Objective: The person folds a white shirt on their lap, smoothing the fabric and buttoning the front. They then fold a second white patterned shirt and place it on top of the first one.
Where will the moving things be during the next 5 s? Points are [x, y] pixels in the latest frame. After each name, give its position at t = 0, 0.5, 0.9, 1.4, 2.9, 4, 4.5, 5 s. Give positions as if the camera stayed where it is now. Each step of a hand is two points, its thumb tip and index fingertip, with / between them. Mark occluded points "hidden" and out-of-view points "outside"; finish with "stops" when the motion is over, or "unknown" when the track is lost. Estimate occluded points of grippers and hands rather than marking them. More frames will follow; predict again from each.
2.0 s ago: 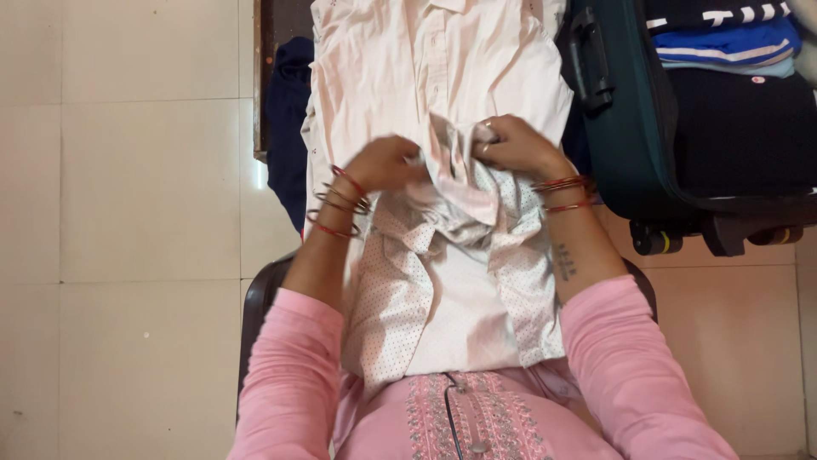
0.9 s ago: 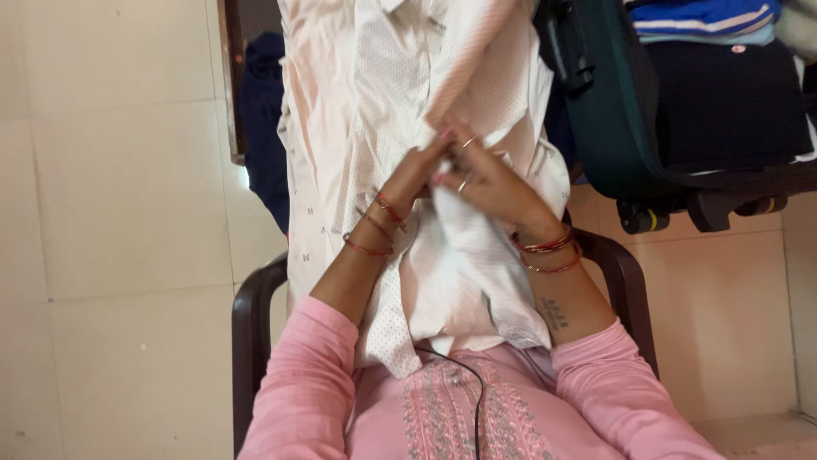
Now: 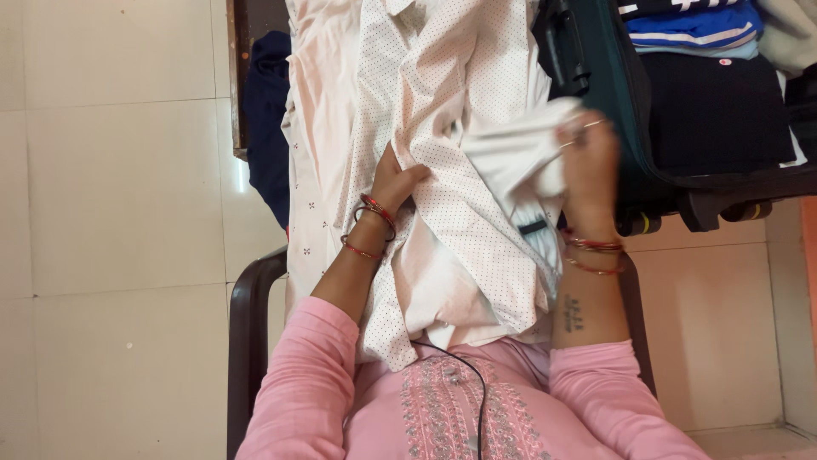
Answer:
white dotted shirt: [453, 166] [455, 172] [453, 195] [443, 201] [439, 188] stops
left hand: [427, 169]/[414, 138] [461, 162]/[478, 165] [423, 177]/[387, 146] [417, 201]/[418, 187] [435, 207]/[422, 197] [430, 207]/[425, 201] stops
right hand: [557, 129]/[565, 126] [482, 184]/[489, 149] [471, 194]/[467, 159] [449, 206]/[462, 176] [442, 196]/[442, 179] [440, 199]/[439, 192] [441, 196]/[440, 185] [440, 198]/[438, 182]

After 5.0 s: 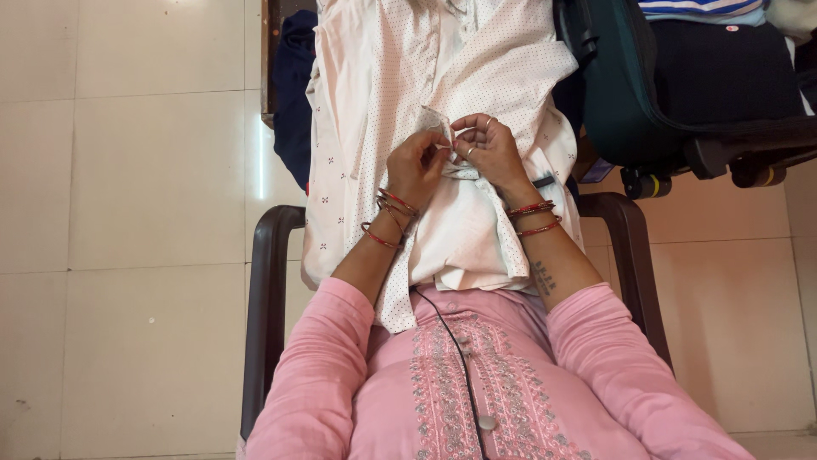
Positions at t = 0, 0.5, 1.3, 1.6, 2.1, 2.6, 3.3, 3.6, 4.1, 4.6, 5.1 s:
left hand: [446, 152]/[443, 145] [447, 157]/[445, 153] [417, 131]/[414, 126] [381, 169]/[357, 163] [458, 177]/[464, 174] [372, 132]/[364, 127] [395, 94]/[410, 87] [434, 148]/[402, 118] [393, 111]/[400, 113] [406, 123]/[421, 124] [422, 138]/[414, 124]
right hand: [455, 144]/[453, 129] [454, 145]/[452, 131] [619, 113]/[621, 112] [501, 174]/[493, 155] [442, 143]/[443, 129] [440, 153]/[439, 138] [471, 118]/[443, 119] [467, 120]/[455, 126] [476, 110]/[483, 92] [437, 147]/[438, 124] [455, 126]/[455, 136]

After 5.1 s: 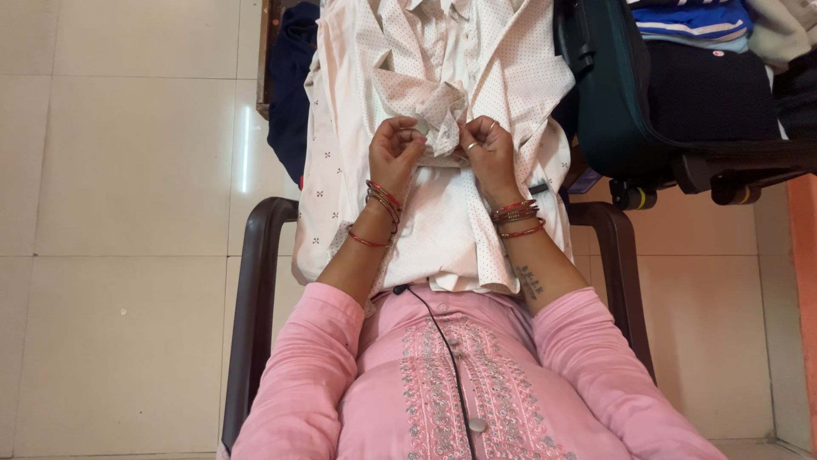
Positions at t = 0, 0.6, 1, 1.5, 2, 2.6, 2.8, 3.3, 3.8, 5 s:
left hand: [425, 138]/[418, 122] [435, 141]/[434, 143] [435, 142]/[435, 143] [439, 147]/[435, 149] [435, 151]/[434, 146] [435, 153]/[433, 150] [436, 154]/[432, 151] [437, 154]/[432, 156] [401, 131]/[410, 143] [447, 84]/[421, 37]
right hand: [459, 128]/[458, 137] [454, 132]/[458, 137] [443, 147]/[448, 129] [450, 143]/[453, 122] [451, 146]/[454, 121] [448, 153]/[447, 130] [447, 154]/[446, 131] [447, 156]/[445, 136] [449, 159]/[445, 146] [481, 72]/[493, 36]

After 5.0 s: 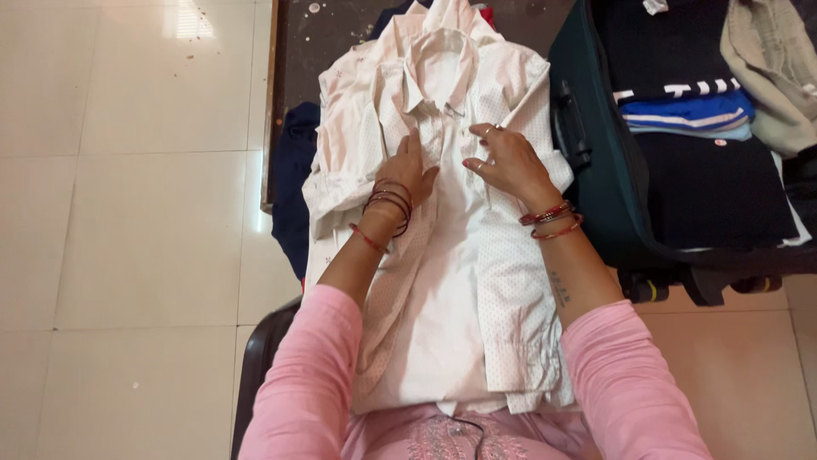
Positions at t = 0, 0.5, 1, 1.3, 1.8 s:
white dotted shirt: [453, 220] [449, 204] [447, 204] [445, 189] [448, 188]
left hand: [434, 169]/[407, 126] [411, 88]/[380, 60] [423, 92]/[412, 95] [414, 63]/[417, 67] [374, 24]/[376, 15]
right hand: [466, 165]/[475, 130] [461, 72]/[484, 36] [455, 84]/[451, 73] [473, 48]/[470, 34] [535, 31]/[528, 22]

